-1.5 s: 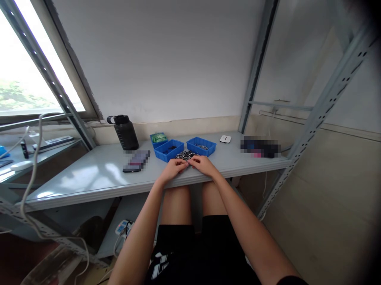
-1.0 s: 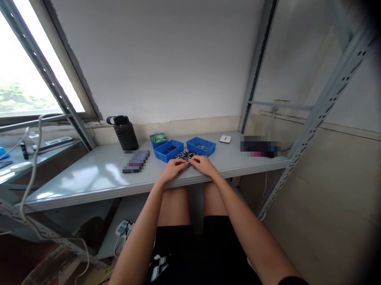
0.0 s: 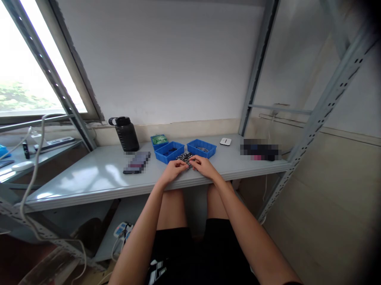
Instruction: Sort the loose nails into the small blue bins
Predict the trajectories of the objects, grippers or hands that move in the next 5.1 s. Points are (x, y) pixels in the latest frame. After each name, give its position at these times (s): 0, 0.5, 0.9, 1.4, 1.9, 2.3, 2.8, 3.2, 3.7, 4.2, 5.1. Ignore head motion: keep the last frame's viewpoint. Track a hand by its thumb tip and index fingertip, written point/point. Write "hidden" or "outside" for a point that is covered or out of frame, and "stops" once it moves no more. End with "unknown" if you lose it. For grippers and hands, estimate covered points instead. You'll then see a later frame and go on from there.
right hand: (191, 162)/(189, 163) (192, 162)/(190, 162) (196, 164)/(192, 166) (200, 153)/(203, 144) (198, 159)/(195, 159) (194, 167)/(191, 166) (188, 170)/(189, 168) (188, 169)/(189, 168) (189, 168)/(190, 167) (194, 167)/(193, 165) (192, 165)/(189, 166)

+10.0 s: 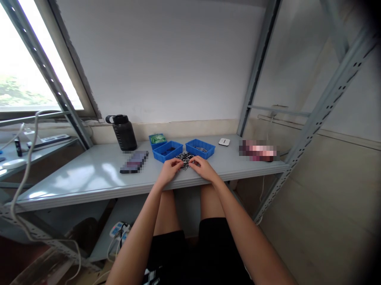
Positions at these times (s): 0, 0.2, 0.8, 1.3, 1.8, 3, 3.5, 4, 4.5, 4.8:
left hand: (184, 163)/(184, 165) (184, 162)/(184, 164) (184, 162)/(184, 164) (184, 162)/(184, 165) (184, 162)/(185, 165) (179, 170)/(183, 167) (177, 164)/(180, 162) (181, 162)/(186, 161) (181, 172)/(186, 174) (184, 170)/(190, 173)
right hand: (190, 164)/(189, 165) (190, 164)/(189, 166) (197, 157)/(200, 148) (198, 157)/(203, 146) (198, 157)/(199, 150) (190, 168)/(189, 167) (189, 166)/(188, 159) (186, 162)/(184, 160) (196, 161)/(192, 157) (202, 163)/(200, 153)

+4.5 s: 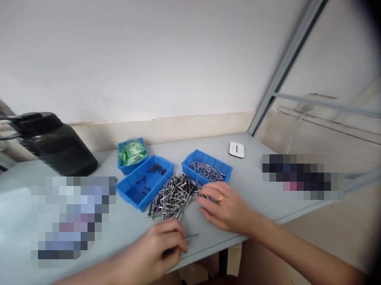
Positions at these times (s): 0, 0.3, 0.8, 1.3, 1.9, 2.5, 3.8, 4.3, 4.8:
small bunch of silver nails: hidden hidden hidden hidden hidden (166, 198) (169, 194) (166, 202) (174, 199)
left hand: (176, 245)/(187, 257) (182, 238)/(196, 247) (182, 222)/(191, 228) (181, 207)/(193, 208) (181, 207)/(192, 207) (168, 198)/(173, 201) unknown
right hand: (204, 211)/(196, 202) (214, 211)/(209, 189) (198, 205)/(192, 194) (192, 200)/(188, 187) (188, 193)/(189, 184) (191, 190)/(180, 186) (179, 195)/(180, 195) (176, 205)/(181, 202) (178, 200)/(180, 198)

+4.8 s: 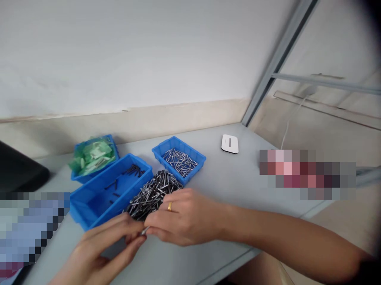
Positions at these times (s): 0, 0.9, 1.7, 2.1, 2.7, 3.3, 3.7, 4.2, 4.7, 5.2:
small bunch of silver nails: (144, 231) (138, 235) (146, 225) (147, 217) (181, 172) hidden hidden hidden hidden hidden
left hand: (144, 242)/(147, 236) (139, 234)/(139, 244) (146, 230)/(152, 229) (139, 226)/(143, 220) (143, 245)/(158, 234) (147, 244)/(155, 242) (146, 243)/(155, 240) (147, 248)/(157, 242) (147, 250)/(158, 241) (147, 247)/(160, 237)
right hand: (148, 238)/(153, 227) (149, 237)/(151, 225) (155, 223)/(158, 221) (154, 225)/(157, 220) (178, 172)/(177, 174) (175, 195)/(171, 195) (178, 192)/(176, 194) (176, 193)/(174, 197) (175, 195)/(173, 194) (174, 189)/(170, 190)

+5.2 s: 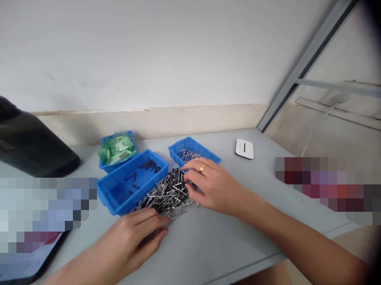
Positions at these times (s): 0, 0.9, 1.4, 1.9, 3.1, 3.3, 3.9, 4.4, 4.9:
black screw: hidden (166, 224) (163, 223) hidden (167, 226) (165, 228) (147, 200) (135, 183) (135, 183)
left hand: (164, 232)/(175, 226) (165, 227)/(163, 236) (160, 225)/(166, 224) (159, 225)/(160, 230) (164, 227)/(166, 236) (163, 231)/(165, 238) (131, 196)/(137, 185) (155, 235)/(165, 225) (161, 229)/(167, 229)
right hand: (191, 183)/(187, 184) (175, 217)/(168, 219) (170, 227)/(178, 224) (175, 225)/(160, 223) (170, 232)/(179, 224) (173, 235)/(177, 226) (184, 218)/(185, 224) (182, 209)/(178, 209) (174, 226)/(170, 221)

